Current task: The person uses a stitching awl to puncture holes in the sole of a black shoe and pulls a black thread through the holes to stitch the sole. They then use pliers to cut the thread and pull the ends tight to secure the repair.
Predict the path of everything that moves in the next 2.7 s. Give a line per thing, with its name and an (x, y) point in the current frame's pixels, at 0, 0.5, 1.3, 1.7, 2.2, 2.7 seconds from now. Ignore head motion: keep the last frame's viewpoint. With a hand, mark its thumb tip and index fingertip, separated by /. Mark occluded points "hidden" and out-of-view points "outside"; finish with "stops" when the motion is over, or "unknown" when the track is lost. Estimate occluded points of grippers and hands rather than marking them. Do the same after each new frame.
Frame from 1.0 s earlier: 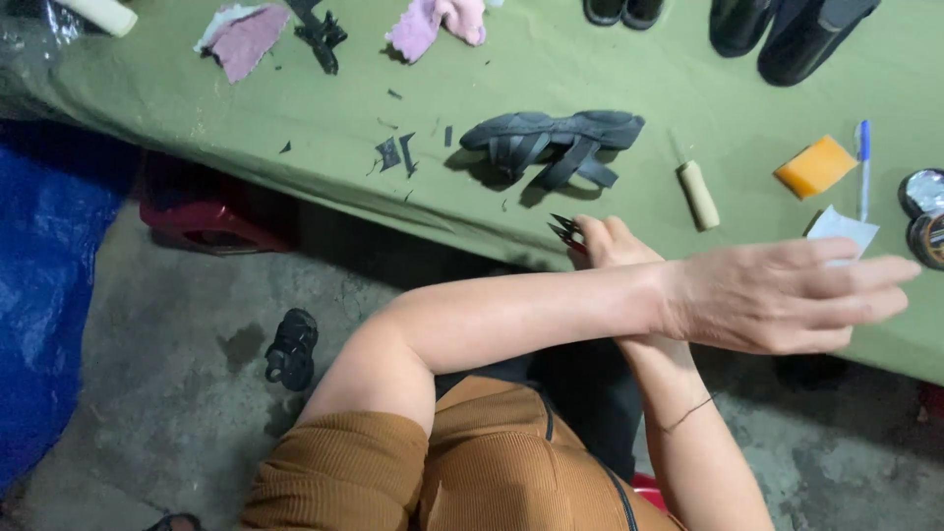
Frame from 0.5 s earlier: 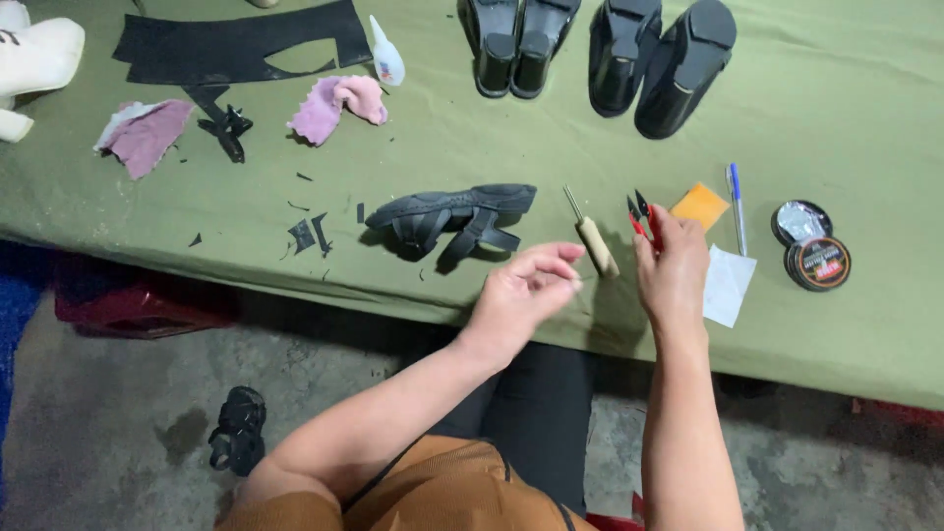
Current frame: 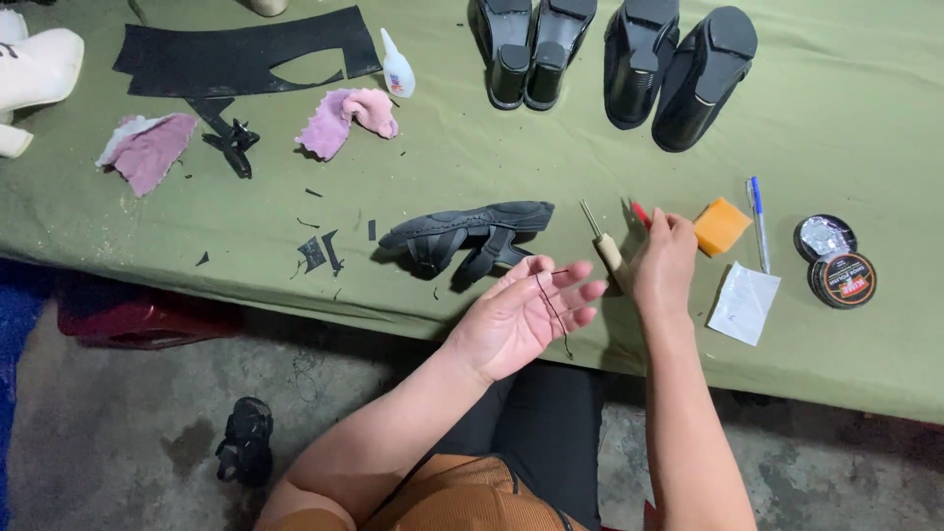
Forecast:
red thread snips: (642, 215) (626, 236) stops
black thread: (555, 313) (495, 308) (440, 357) (426, 324) (428, 331) (437, 329)
left hand: (547, 275)/(550, 268) (491, 281)/(496, 269) (427, 334)/(424, 335) (353, 304)/(343, 303) (345, 306)/(348, 299) (380, 316)/(373, 310)
right hand: (650, 222)/(649, 223) (587, 296)/(589, 271) (465, 376)/(452, 383) (508, 345)/(508, 342) (493, 347)/(500, 350) (528, 347)/(516, 365)

